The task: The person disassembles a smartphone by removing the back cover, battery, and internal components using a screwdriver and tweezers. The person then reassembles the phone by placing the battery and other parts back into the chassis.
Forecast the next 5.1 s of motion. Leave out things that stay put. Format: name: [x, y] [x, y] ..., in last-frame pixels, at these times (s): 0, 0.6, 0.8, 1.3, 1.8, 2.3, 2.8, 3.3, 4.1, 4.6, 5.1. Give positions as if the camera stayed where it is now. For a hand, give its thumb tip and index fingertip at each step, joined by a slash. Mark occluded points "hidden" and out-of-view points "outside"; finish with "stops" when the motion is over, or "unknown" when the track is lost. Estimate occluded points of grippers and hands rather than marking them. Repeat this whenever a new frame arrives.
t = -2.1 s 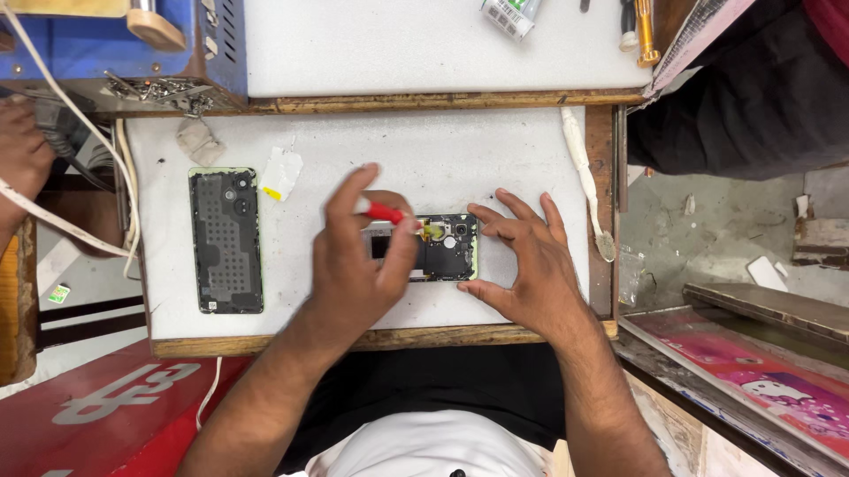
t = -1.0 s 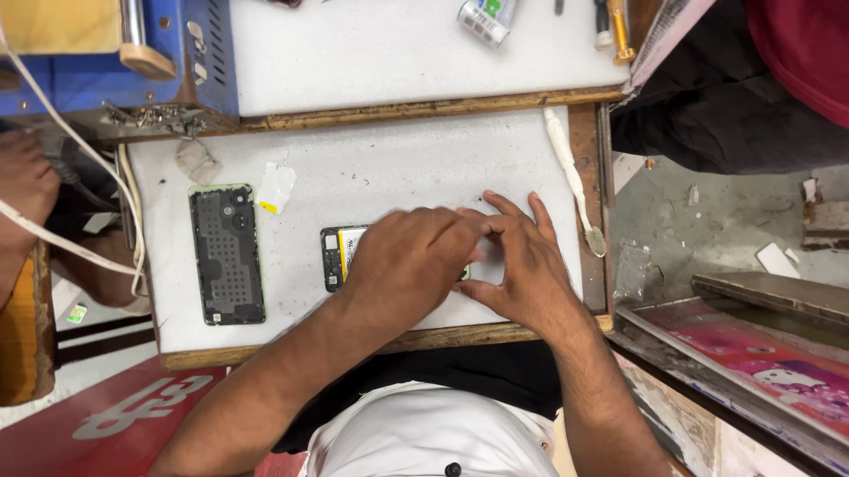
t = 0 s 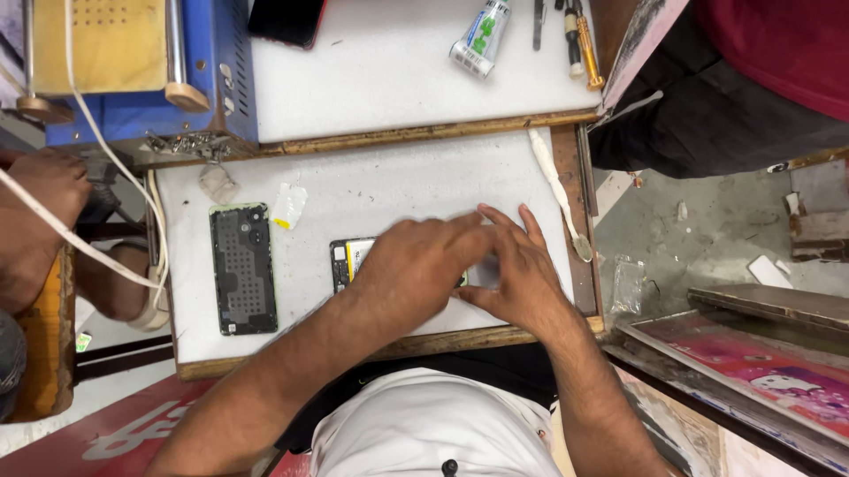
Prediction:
red screwdriver: hidden [412, 230] [412, 231] [411, 223] [403, 243] [435, 254] [409, 250] [381, 245] [325, 272] [253, 246] [215, 273]
left hand: [457, 268]/[484, 238] [425, 224]/[403, 212] [423, 223]/[402, 217] [416, 210]/[396, 207] [416, 248]/[389, 220] [449, 263]/[432, 233] [467, 278]/[479, 247] [398, 249]/[367, 221] [339, 274]/[306, 236] [279, 257]/[238, 211] [353, 319]/[335, 260]
right hand: [454, 296]/[475, 227] [458, 274]/[453, 240] [461, 262]/[463, 251] [493, 242]/[494, 249] [454, 293]/[473, 229] [452, 307]/[467, 234] [459, 307]/[471, 246] [473, 287]/[468, 235] [470, 289]/[464, 239] [458, 311]/[455, 242] [455, 309]/[450, 234]

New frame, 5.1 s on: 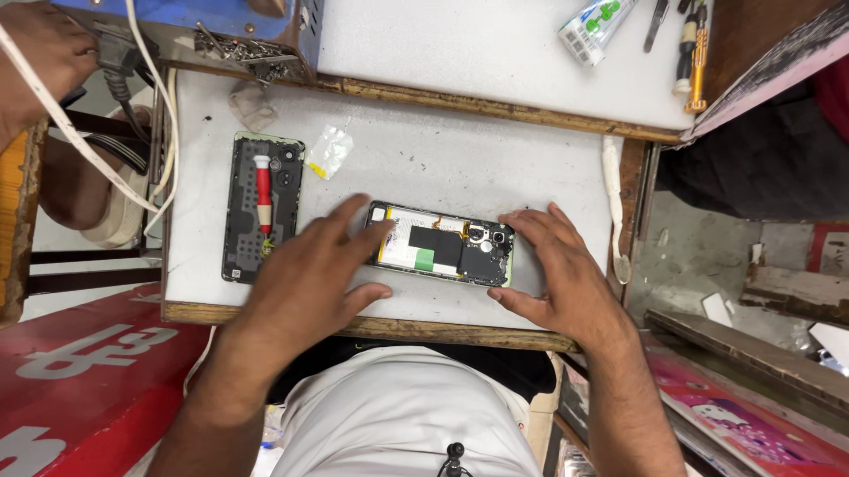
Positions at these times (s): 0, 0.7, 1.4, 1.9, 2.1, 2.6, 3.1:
smartphone with cracked screen: [439, 245] [424, 223] [448, 219] [458, 209] [460, 209] [446, 209] [441, 206]
left hand: [385, 285]/[381, 218] [387, 230]/[392, 236] [415, 257]/[420, 253] [458, 269]/[454, 204] [449, 235]/[428, 174] [513, 66]/[510, 16] outside
right hand: [492, 296]/[508, 218] [460, 263]/[468, 225] [481, 204]/[467, 182] [483, 212]/[477, 176] [478, 209]/[479, 169] [478, 203]/[466, 171] [474, 208]/[464, 182]

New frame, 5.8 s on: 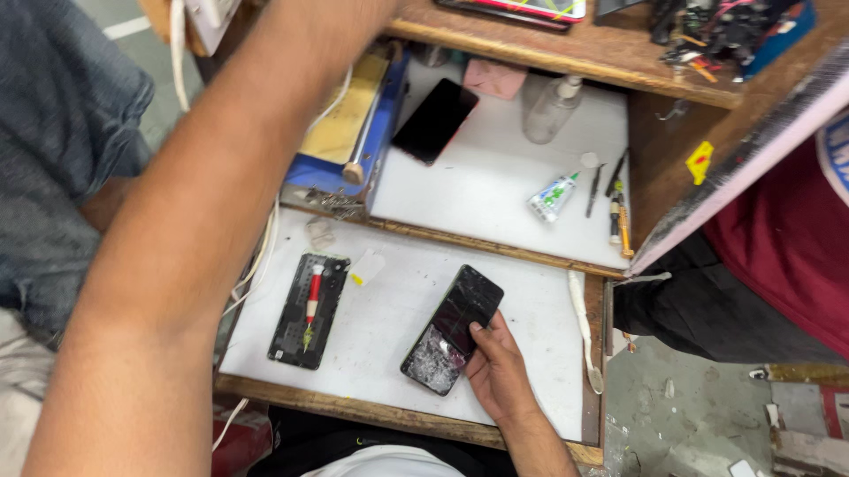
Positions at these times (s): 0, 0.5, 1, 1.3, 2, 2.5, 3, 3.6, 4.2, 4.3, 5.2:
smartphone with cracked screen: [452, 330] [450, 331] [451, 331] [458, 334] [470, 348] [468, 347] [469, 350] [468, 351] [461, 359] [460, 357] [455, 348]
SIM ejector pin with rubber band: hidden hidden [413, 7] [413, 215] [361, 353] [345, 351] [328, 348] [390, 340] [433, 334] [437, 333] [419, 325]
right hand: [475, 325]/[470, 297] [473, 324]/[466, 297] [472, 326]/[465, 299] [474, 328]/[470, 294] [487, 333]/[477, 307] [486, 333]/[475, 309] [485, 333]/[475, 311] [484, 330]/[472, 309] [479, 335]/[465, 317] [478, 335]/[461, 318] [470, 328]/[463, 300]

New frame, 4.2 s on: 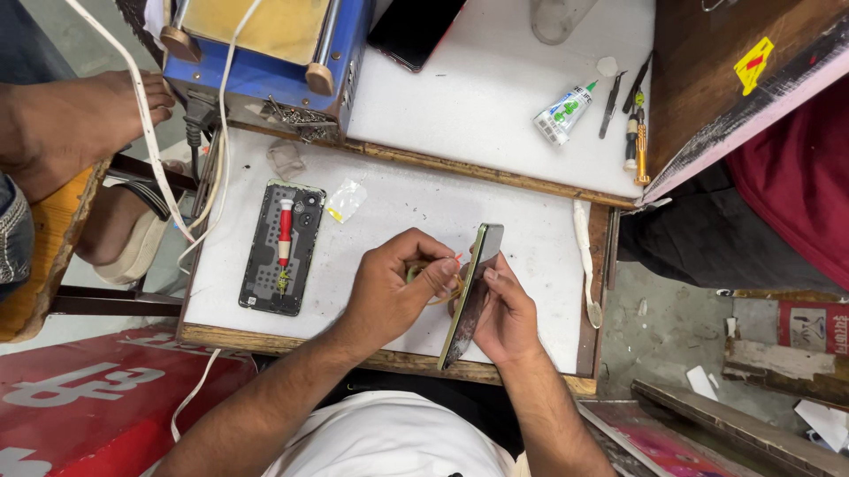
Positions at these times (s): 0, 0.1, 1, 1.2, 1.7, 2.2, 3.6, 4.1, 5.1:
smartphone with cracked screen: [470, 297] [470, 296] [464, 286] [464, 284] [467, 282] [467, 292] [482, 281] [484, 281] [449, 277]
SIM ejector pin with rubber band: [444, 274] [449, 273] [431, 265] [406, 82] hidden hidden hidden hidden hidden
left hand: [451, 266]/[451, 262] [455, 264]/[456, 263] [446, 241]/[442, 240] [423, 66]/[414, 71] [453, 173]/[446, 158] [431, 253]/[434, 254] [431, 227]/[437, 222] [403, 235]/[381, 204] [406, 298]/[401, 274]
right hand: [491, 272]/[474, 252] [490, 272]/[469, 254] [482, 265]/[470, 234] [479, 262]/[467, 230] [481, 263]/[471, 235] [474, 273]/[472, 248] [495, 261]/[488, 240] [503, 263]/[495, 237] [472, 286]/[472, 256]

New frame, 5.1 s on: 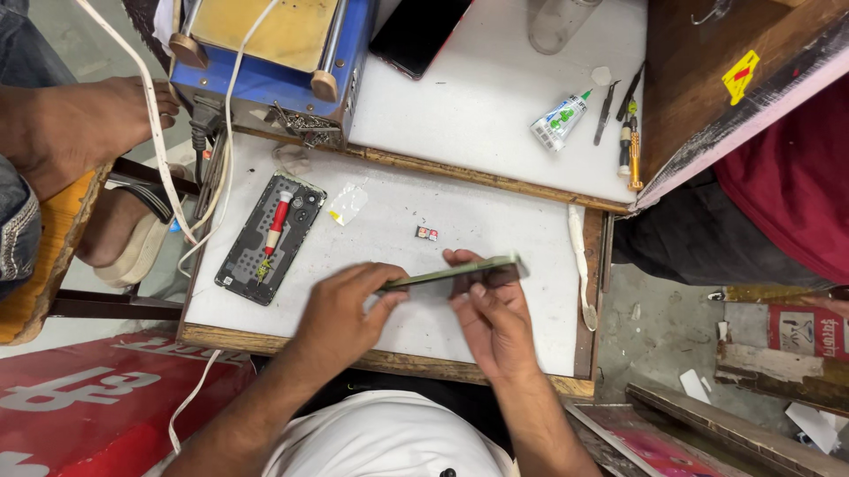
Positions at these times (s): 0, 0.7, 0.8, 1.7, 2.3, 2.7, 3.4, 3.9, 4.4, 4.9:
smartphone with cracked screen: [448, 277] [399, 265] [404, 260] [403, 257] [420, 268] [439, 264] [437, 269] [448, 265] [419, 257] [428, 264]
left hand: [406, 298]/[402, 274] [397, 255]/[346, 189] [404, 255]/[355, 188] [433, 258]/[378, 185] [451, 284]/[397, 197] [460, 303]/[412, 203] [437, 295]/[455, 232] [431, 281]/[444, 237] [414, 248]/[388, 201] [436, 266]/[411, 211]
right hand: [471, 287]/[471, 257] [423, 298]/[429, 280] [423, 298]/[431, 277] [441, 313]/[434, 300] [453, 299]/[453, 268] [472, 277]/[468, 270] [496, 299]/[483, 271] [511, 297]/[504, 280] [475, 306]/[466, 287] [467, 307]/[455, 275]

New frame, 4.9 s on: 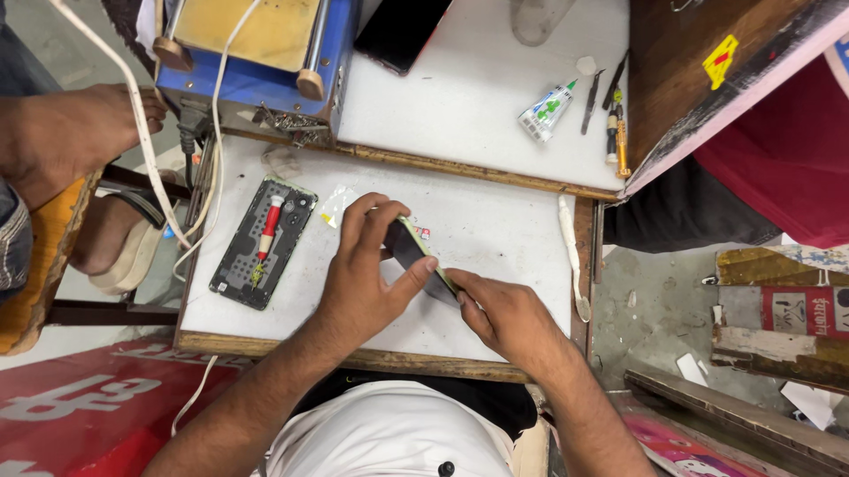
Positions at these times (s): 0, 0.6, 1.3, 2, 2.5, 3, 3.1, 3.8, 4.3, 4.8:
smartphone with cracked screen: [423, 261] [430, 267] [444, 262] [452, 291] [446, 278] [424, 263] [424, 265] [428, 281] [425, 280] [410, 283]
left hand: [431, 263]/[405, 209] [447, 291]/[424, 218] [457, 298]/[448, 233] [416, 288]/[441, 251] [412, 267]/[448, 249] [396, 252]/[434, 235] [392, 253]/[430, 229] [430, 306]/[415, 229] [434, 308]/[415, 235] [413, 302]/[421, 270]
right hand: [463, 303]/[451, 271] [461, 280]/[458, 245] [482, 274]/[477, 253] [514, 302]/[500, 284] [513, 294]/[500, 278] [494, 309]/[478, 282] [484, 311]/[469, 283] [461, 307]/[453, 283] [454, 300]/[451, 286] [446, 303]/[441, 285]

